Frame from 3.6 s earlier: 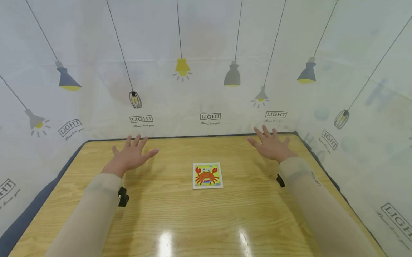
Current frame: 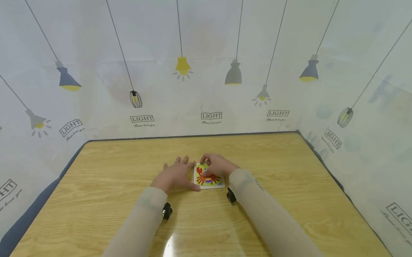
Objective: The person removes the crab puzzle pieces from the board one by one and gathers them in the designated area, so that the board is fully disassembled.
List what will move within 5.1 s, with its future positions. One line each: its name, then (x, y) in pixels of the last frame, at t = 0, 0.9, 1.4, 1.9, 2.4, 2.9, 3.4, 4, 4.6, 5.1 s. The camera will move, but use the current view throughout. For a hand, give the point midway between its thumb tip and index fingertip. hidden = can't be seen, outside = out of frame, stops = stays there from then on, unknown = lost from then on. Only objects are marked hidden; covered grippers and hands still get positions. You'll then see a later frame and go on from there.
puzzle piece with open red claw: (200, 169) (200, 169) (201, 168) (204, 163) (232, 152) (237, 159) stops
right hand: (202, 168) (203, 166) (204, 165) (207, 158) (232, 147) (237, 154) (236, 156) (236, 152) (216, 154) (209, 165)

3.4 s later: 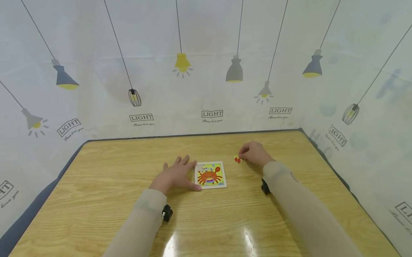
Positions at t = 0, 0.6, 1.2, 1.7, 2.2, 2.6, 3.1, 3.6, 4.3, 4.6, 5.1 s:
puzzle piece with crab eyes: (209, 167) (209, 167) (209, 167) (209, 167) (209, 168) (209, 167) (209, 167) (209, 168) (216, 159) (222, 156) (242, 147)
right hand: (238, 155) (237, 151) (218, 153) (210, 165) (210, 166) (211, 166) (210, 165) (209, 166) (216, 159) (222, 155) (240, 147)

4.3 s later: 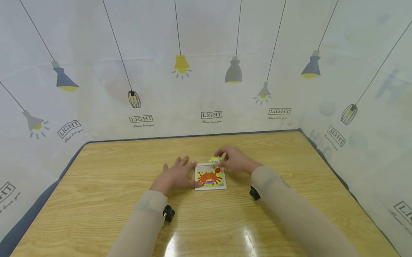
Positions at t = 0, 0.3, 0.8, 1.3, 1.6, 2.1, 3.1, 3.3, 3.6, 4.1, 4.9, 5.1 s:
puzzle piece with crab eyes: (215, 160) (221, 157) (241, 147) (249, 151) (250, 156) stops
right hand: (216, 160) (222, 156) (240, 147) (248, 151) (249, 156) (250, 156) (250, 157) (250, 157) (250, 156) (235, 154) (218, 165) (218, 167)

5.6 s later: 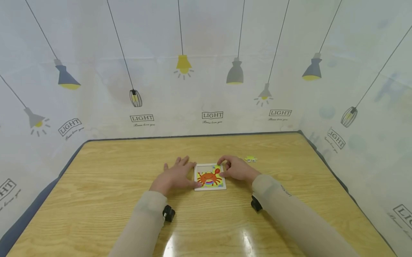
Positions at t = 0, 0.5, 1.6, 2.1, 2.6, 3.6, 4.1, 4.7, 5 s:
puzzle piece with rounded red claw: (218, 170) (218, 170) (217, 171) (217, 170) (222, 165) (259, 152) (264, 158) stops
right hand: (218, 168) (219, 167) (218, 166) (217, 168) (223, 163) (258, 152) (263, 156) stops

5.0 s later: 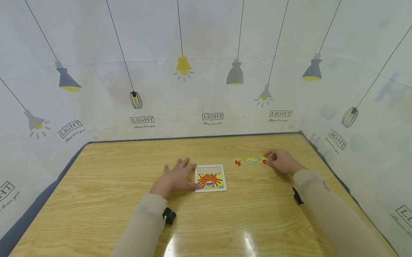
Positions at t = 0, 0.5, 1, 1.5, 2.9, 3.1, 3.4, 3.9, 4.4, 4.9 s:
right hand: (263, 158) (263, 157) (259, 147) (221, 153) (204, 176) (204, 176) (204, 176) (205, 176) stops

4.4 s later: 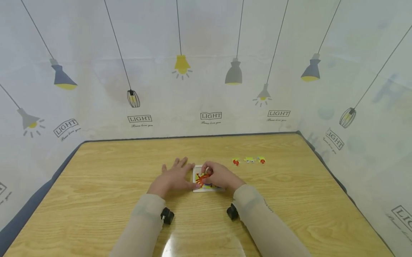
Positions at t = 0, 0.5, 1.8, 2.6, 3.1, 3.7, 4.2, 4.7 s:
puzzle piece with crab legs: (201, 178) (201, 178) (200, 178) (227, 162) (240, 168) stops
right hand: (203, 175) (204, 173) (203, 170) (227, 157) (242, 165) (241, 169) stops

